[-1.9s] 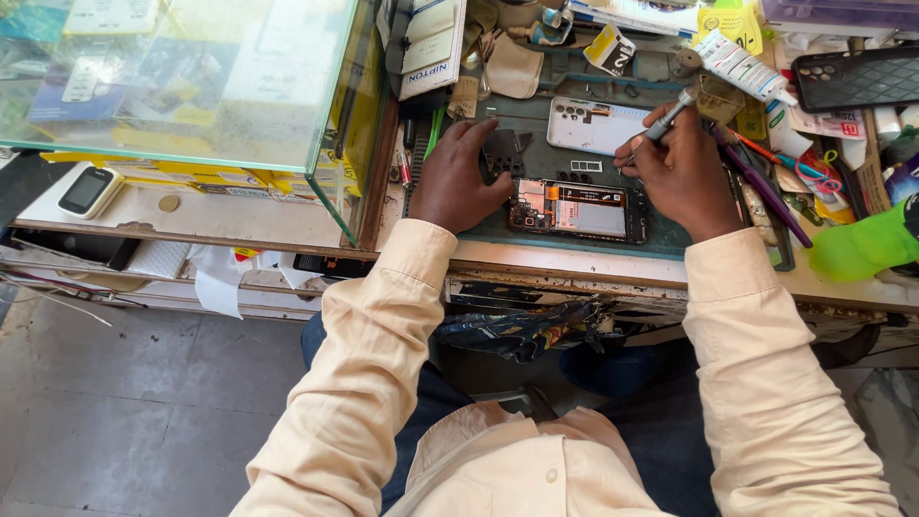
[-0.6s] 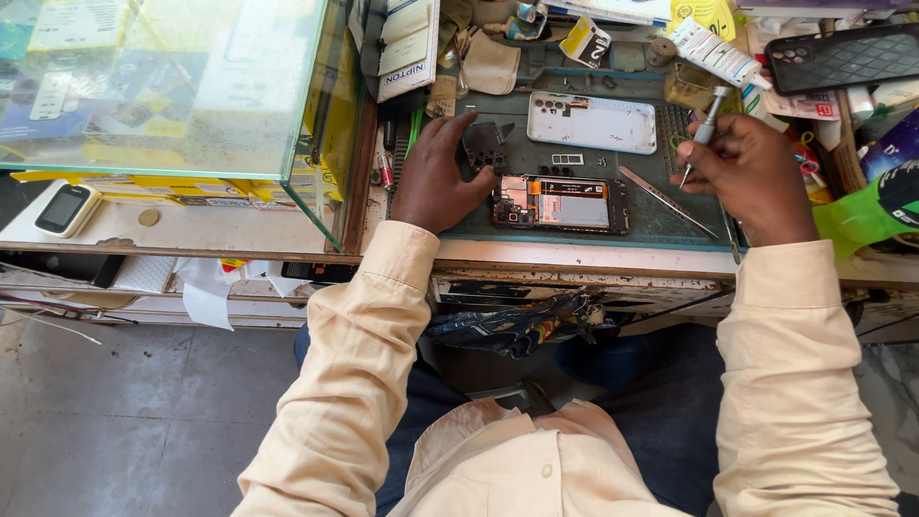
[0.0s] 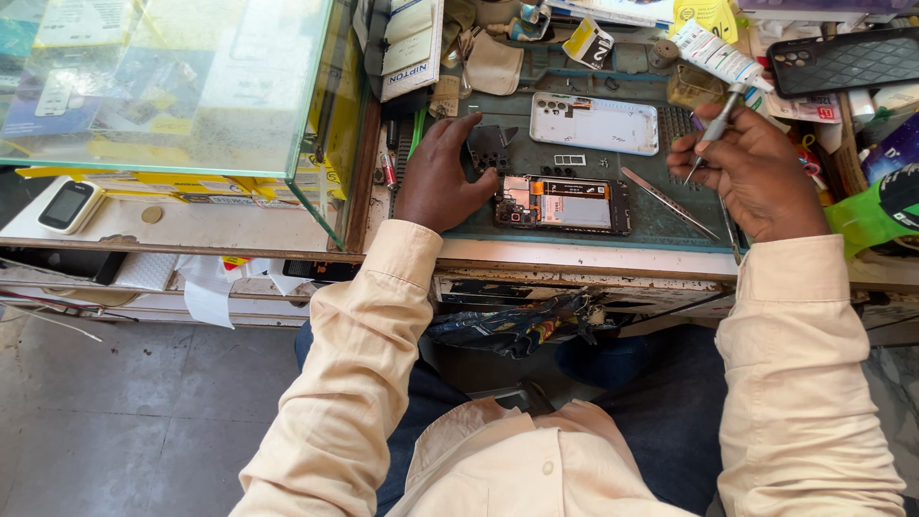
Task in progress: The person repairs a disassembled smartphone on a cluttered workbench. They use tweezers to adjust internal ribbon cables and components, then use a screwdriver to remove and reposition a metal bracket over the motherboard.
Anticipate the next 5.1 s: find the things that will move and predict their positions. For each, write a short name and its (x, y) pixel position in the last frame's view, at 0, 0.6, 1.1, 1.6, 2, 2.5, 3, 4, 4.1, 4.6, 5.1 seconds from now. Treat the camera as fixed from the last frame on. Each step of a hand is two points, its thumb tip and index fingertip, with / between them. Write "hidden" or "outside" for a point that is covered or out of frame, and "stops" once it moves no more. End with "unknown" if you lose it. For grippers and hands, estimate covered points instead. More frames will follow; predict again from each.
gray precision screwdriver: (714, 132) (733, 136) (755, 137) (752, 138) (759, 137) (755, 144) (727, 140) (744, 139) (744, 139) (753, 142) (768, 142)
right hand: (702, 141)/(698, 113) (705, 151)/(731, 123) (726, 139)/(743, 132) (714, 146)/(746, 125) (724, 147)/(756, 127) (747, 119)/(753, 122) (708, 140)/(707, 148) (712, 147)/(722, 148) (716, 146)/(724, 145) (718, 141)/(728, 138) (741, 140)/(756, 136)

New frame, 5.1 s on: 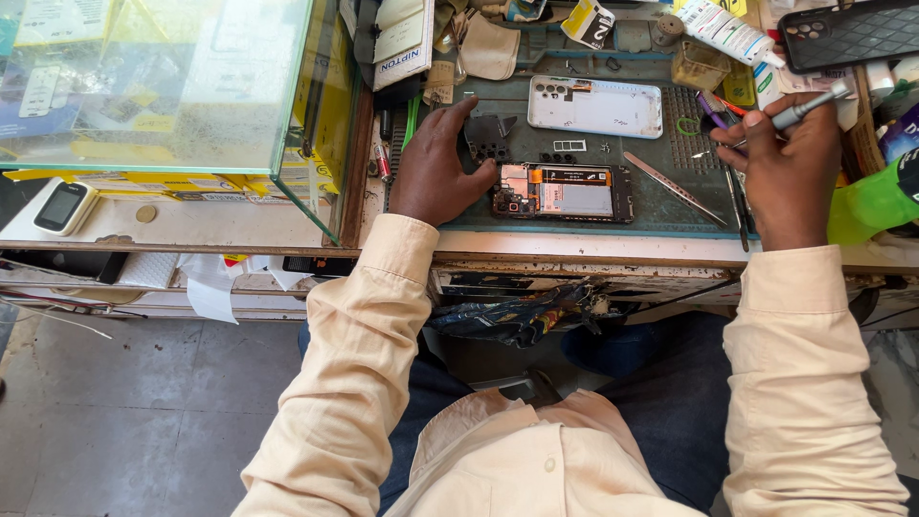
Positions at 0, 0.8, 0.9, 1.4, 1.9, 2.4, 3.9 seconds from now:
gray precision screwdriver: (783, 119) (697, 140) (697, 139) (696, 146) stops
black motherboard cover bracket: (485, 136) (485, 136) (485, 136) (485, 136) (516, 182) stops
left hand: (491, 165)/(471, 97) (491, 166)/(472, 96) (491, 165)/(472, 96) (495, 174)/(485, 88) (508, 216)/(522, 123) (508, 223)/(521, 131) (512, 213)/(517, 154)
right hand: (753, 119)/(769, 114) (681, 152)/(712, 133) (679, 150)/(712, 131) (607, 168)/(620, 157) (605, 172)/(613, 167) (600, 177)/(613, 173) (603, 176)/(614, 175)

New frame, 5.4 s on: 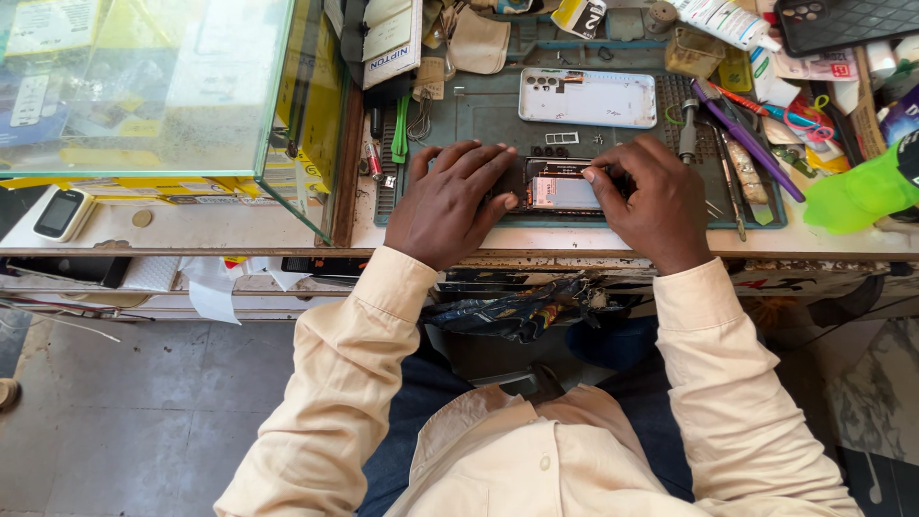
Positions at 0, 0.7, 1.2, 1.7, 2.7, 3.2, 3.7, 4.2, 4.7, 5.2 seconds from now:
white phone back cover: (587, 98) (587, 98) (587, 98) (587, 98) (584, 92) (583, 85) (580, 90) (560, 92) (554, 103) (552, 104)
left hand: (511, 202)/(509, 148) (491, 197)/(508, 152) (503, 202)/(508, 156) (484, 179)/(489, 145) (515, 210)/(493, 140) (481, 176)/(487, 138) (482, 180)/(485, 142) stops
right hand: (588, 173)/(601, 169) (587, 173)/(600, 171) (590, 171)/(601, 170) (610, 123)/(621, 108) (599, 112)/(585, 55) (600, 105)/(588, 46) (607, 76)/(598, 48) (592, 80)/(581, 53) (587, 88)/(575, 65) (588, 90)/(575, 68)

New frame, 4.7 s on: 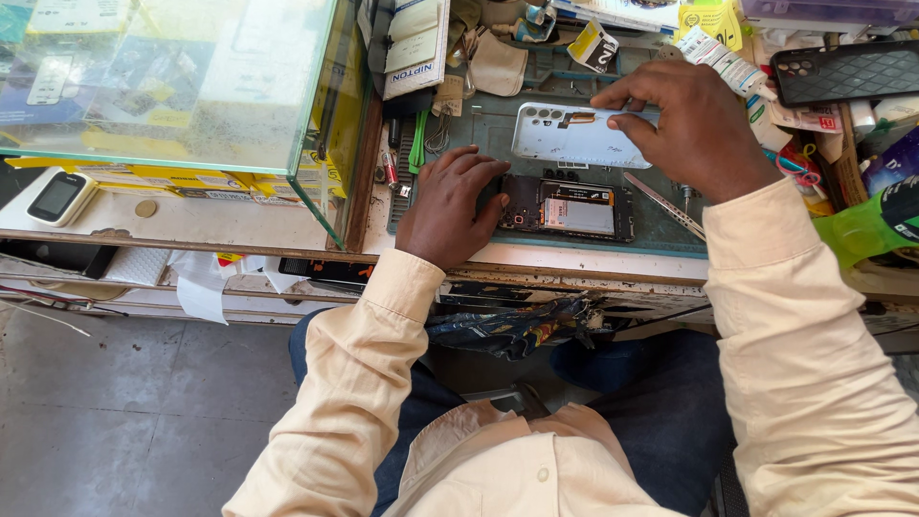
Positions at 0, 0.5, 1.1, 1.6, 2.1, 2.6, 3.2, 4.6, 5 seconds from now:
gray precision screwdriver: (686, 194) (686, 194) (686, 194) (686, 194) (686, 194) (686, 194) (697, 162) (700, 171) (658, 173)
white phone back cover: (582, 135) (580, 136) (578, 131) (577, 121) (564, 119) (569, 130) stops
right hand: (611, 125)/(603, 103) (612, 127)/(602, 106) (610, 119)/(603, 98) (602, 106)/(600, 83) (583, 100)/(577, 82) (728, 128)/(733, 112) (686, 177)/(714, 149) (671, 184)/(770, 131) (648, 186)/(680, 148)

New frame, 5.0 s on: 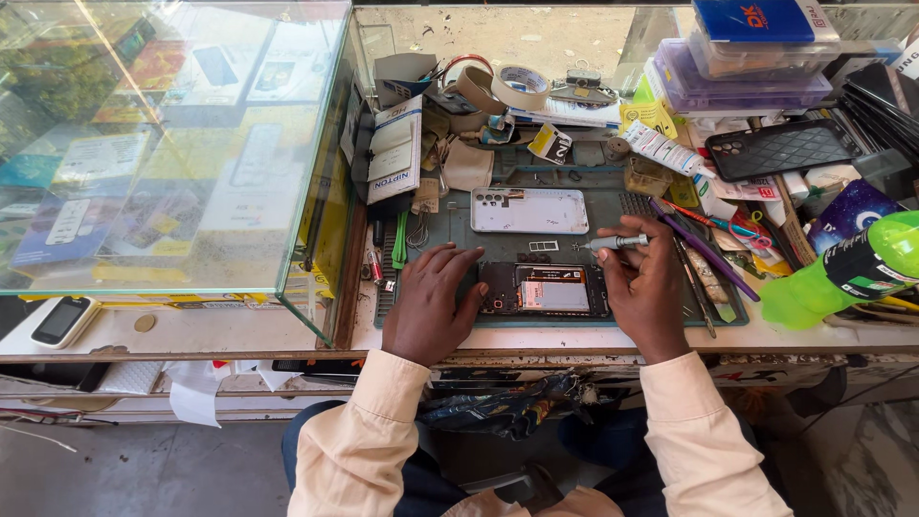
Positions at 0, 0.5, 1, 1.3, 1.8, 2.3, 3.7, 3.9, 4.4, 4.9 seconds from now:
gray precision screwdriver: (610, 243) (616, 243) (610, 247) (607, 255) (600, 260) (602, 262) (600, 262) (600, 262) (602, 260) (609, 256)
left hand: (481, 288)/(477, 250) (483, 289)/(478, 251) (512, 287)/(500, 256) (565, 284)/(547, 258) (554, 283)/(547, 271) stops
right hand: (604, 253)/(625, 219) (609, 252)/(635, 220) (605, 255)/(637, 224) (603, 263)/(634, 234) (596, 270)/(625, 240) (598, 270)/(627, 241) (602, 265)/(622, 234) (602, 268)/(622, 235) (607, 271)/(624, 234) (616, 261)/(640, 221)

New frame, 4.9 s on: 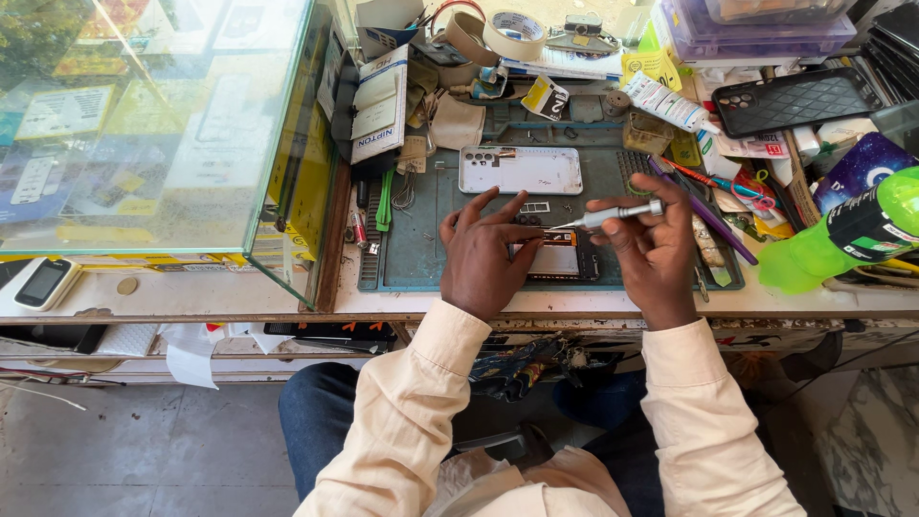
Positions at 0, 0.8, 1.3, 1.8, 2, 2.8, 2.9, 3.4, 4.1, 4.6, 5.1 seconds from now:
gray precision screwdriver: (602, 217) (632, 213) (622, 215) (630, 220) (619, 220) (630, 210) (625, 209) (628, 219) (615, 213) (625, 213) (643, 221)
left hand: (537, 246)/(542, 237) (549, 256)/(550, 256) (564, 290)/(567, 280) (561, 291)/(567, 280) (564, 290)/(574, 273) (566, 297)/(576, 280) (566, 301)/(577, 281) (568, 299)/(569, 291) (567, 299)/(569, 292) (567, 299)/(570, 295) (573, 301)/(578, 294)
right hand: (608, 222)/(636, 179) (615, 215)/(645, 176) (605, 218)/(623, 184) (607, 223)/(627, 185) (618, 226)/(632, 180) (601, 219)/(621, 176) (604, 220)/(620, 174) (598, 229)/(620, 183) (592, 239)/(612, 174) (605, 229)/(624, 175) (618, 231)/(658, 181)

